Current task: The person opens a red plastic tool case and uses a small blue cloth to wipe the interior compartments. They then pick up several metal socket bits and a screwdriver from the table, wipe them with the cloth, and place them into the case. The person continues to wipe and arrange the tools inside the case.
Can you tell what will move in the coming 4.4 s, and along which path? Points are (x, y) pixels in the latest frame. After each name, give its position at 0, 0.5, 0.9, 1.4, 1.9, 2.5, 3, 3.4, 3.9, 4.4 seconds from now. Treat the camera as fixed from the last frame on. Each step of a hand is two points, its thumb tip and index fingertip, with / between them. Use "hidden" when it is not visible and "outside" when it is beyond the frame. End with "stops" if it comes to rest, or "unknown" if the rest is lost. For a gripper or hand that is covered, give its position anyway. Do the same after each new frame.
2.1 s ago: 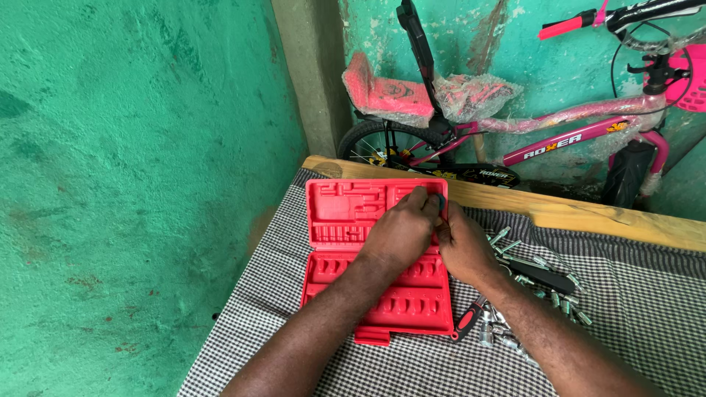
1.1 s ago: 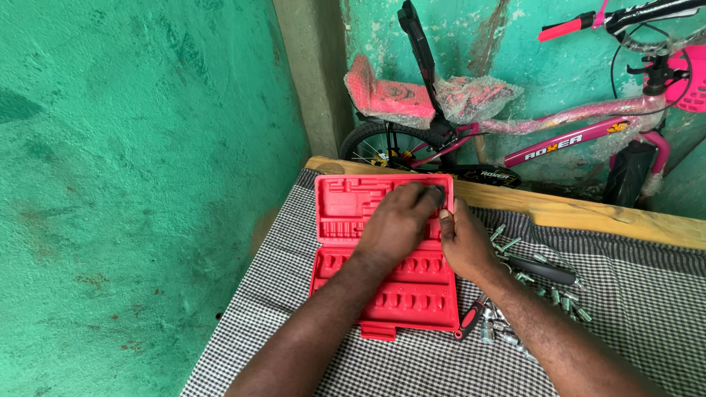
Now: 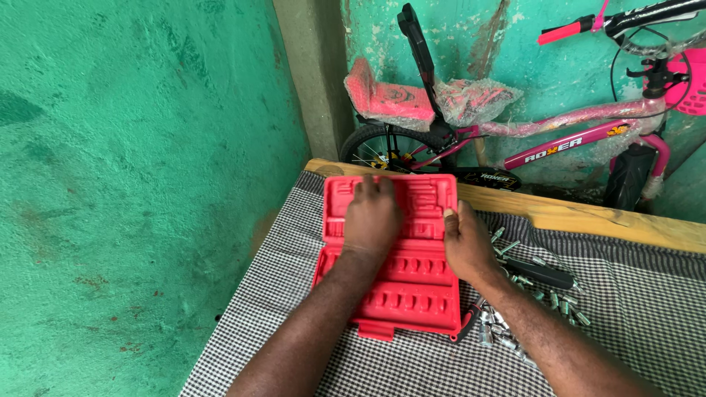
red plastic tool case: (389, 246) (391, 241) (392, 245) (392, 244) (413, 254) (416, 260) (414, 267) (405, 270) (403, 277) (403, 267)
small blue cloth: hidden (448, 203) (448, 235) (446, 237) (450, 222) (457, 242) (452, 210) (434, 194) (442, 213) (427, 196)
left hand: (385, 206)/(379, 186) (424, 224)/(443, 193) (435, 252)/(448, 243) (433, 240)/(445, 228) (441, 229)/(440, 213) (444, 250)/(455, 236) (443, 234)/(449, 211) (429, 209)/(432, 196) (429, 225)/(436, 214) (413, 222)/(422, 196)
right hand: (445, 211)/(445, 212) (455, 205)/(444, 206) (460, 205)/(450, 206) (451, 204)/(442, 210) (465, 186)/(466, 207) (457, 208)/(441, 207) (461, 211)/(445, 212) (449, 217)/(438, 211) (446, 218)/(443, 225) (449, 213)/(451, 220)

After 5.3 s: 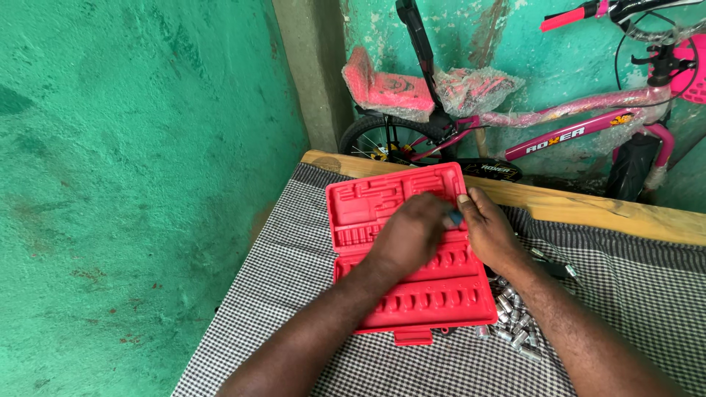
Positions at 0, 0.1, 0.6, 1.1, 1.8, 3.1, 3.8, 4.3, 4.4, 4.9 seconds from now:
red plastic tool case: (405, 247) (405, 247) (402, 241) (402, 234) (408, 229) (406, 217) (390, 214) (379, 230) (376, 233) (389, 222)
small blue cloth: (452, 218) (459, 227) (462, 225) (425, 221) (422, 206) (432, 186) (406, 174) (426, 169) (424, 173) (428, 229)
left hand: (440, 227)/(452, 208) (450, 237)/(460, 216) (443, 239)/(459, 217) (421, 236)/(420, 220) (416, 206)/(409, 203) (454, 228)/(433, 179) (405, 190)/(400, 181) (426, 204)/(428, 180) (420, 207)/(426, 186) (417, 255)/(422, 248)
right hand: (461, 197)/(455, 204) (463, 197)/(457, 202) (463, 199)/(455, 203) (461, 198)/(460, 200) (463, 197)/(453, 197) (467, 207)/(457, 169) (475, 191)/(458, 186) (463, 196)/(445, 191) (462, 198)/(445, 190) (476, 191)/(462, 184)

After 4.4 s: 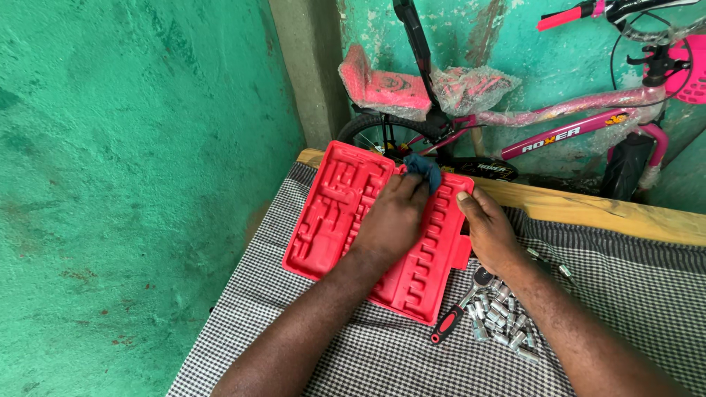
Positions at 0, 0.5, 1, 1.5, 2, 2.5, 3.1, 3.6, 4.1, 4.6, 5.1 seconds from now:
red plastic tool case: (375, 232) (388, 221) (392, 218) (386, 211) (388, 220) (388, 217) (386, 222) stops
small blue cloth: (424, 171) (427, 227) (432, 231) (425, 194) (427, 243) (424, 253) (421, 255) (409, 291) (433, 204) (422, 236) (436, 217)
left hand: (420, 206)/(426, 185) (416, 254)/(421, 247) (422, 242)/(424, 227) (418, 208)/(418, 196) (417, 253)/(424, 248) (419, 265)/(419, 256) (418, 266)/(408, 256) (422, 274)/(413, 270) (413, 210)/(431, 196) (394, 243)/(412, 230) (427, 226)/(432, 219)
right hand: (462, 197)/(444, 189) (475, 190)/(461, 183) (481, 187)/(467, 180) (449, 213)/(439, 201) (453, 211)/(445, 187) (453, 210)/(444, 188) (450, 214)/(440, 194) (448, 216)/(436, 193) (449, 216)/(439, 195) stops

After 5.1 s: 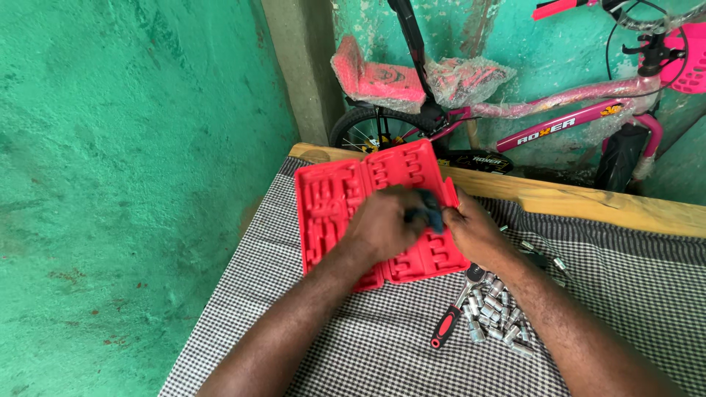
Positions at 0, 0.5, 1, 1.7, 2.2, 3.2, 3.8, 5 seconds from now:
red plastic tool case: (375, 219) (375, 223) (374, 225) (364, 231) (370, 233) stops
small blue cloth: (428, 211) (461, 264) (462, 271) (448, 210) (424, 196) hidden (419, 201) hidden
left hand: (419, 220)/(423, 212) (446, 274)/(436, 264) (451, 283)/(458, 273) (437, 218)/(439, 201) (417, 205)/(418, 193) (426, 237)/(423, 225) (415, 208)/(417, 200) (411, 216)/(406, 204)
right hand: (446, 211)/(430, 187) (442, 206)/(430, 191) (441, 204)/(429, 190) (434, 230)/(429, 228) (432, 210)/(423, 189) (436, 213)/(431, 180) (434, 215)/(435, 182) (430, 219)/(432, 181)

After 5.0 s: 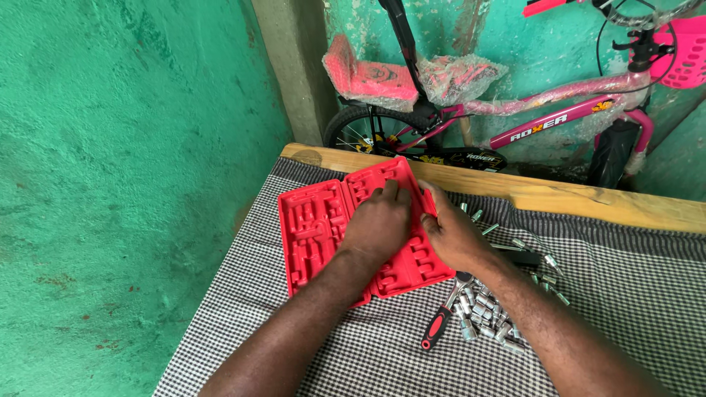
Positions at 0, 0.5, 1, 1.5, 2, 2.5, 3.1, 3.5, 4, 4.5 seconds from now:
red plastic tool case: (360, 235) (361, 237) (359, 234) (367, 253) (365, 250) (364, 253) (365, 251) stops
small blue cloth: hidden (398, 178) (404, 187) (422, 208) (417, 183) (421, 196) (422, 191) (403, 173) (422, 222) (420, 234)
left hand: (404, 214)/(398, 202) (393, 183)/(393, 173) (394, 204)/(390, 190) (413, 217)/(413, 204) (410, 199)/(410, 184) (415, 209)/(411, 200) (402, 208)/(413, 183) (393, 186)/(396, 173) (414, 229)/(417, 222) (427, 239)/(430, 232)
right hand: (422, 217)/(424, 179) (420, 214)/(424, 175) (419, 215)/(419, 180) (443, 190)/(416, 197) (433, 211)/(416, 197) (433, 213)/(418, 201) (433, 213)/(418, 200) (439, 208)/(420, 196) stops

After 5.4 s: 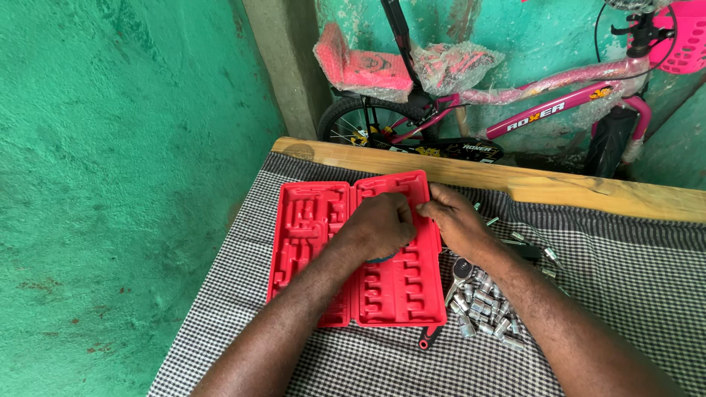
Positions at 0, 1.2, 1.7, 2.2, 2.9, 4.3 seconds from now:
red plastic tool case: (354, 250) (357, 230) (356, 233) (357, 230) (359, 226) (355, 221)
small blue cloth: (382, 258) hidden hidden hidden hidden (401, 276)
left hand: (407, 231)/(401, 228) (416, 220)/(412, 214) (406, 233)/(403, 221) (409, 226)/(412, 226) (402, 240)/(404, 231) (409, 251)/(413, 249)
right hand: (423, 208)/(408, 197) (428, 199)/(421, 174) (423, 202)/(420, 176) (426, 201)/(423, 175) (427, 203)/(425, 175) (426, 201)/(434, 174)

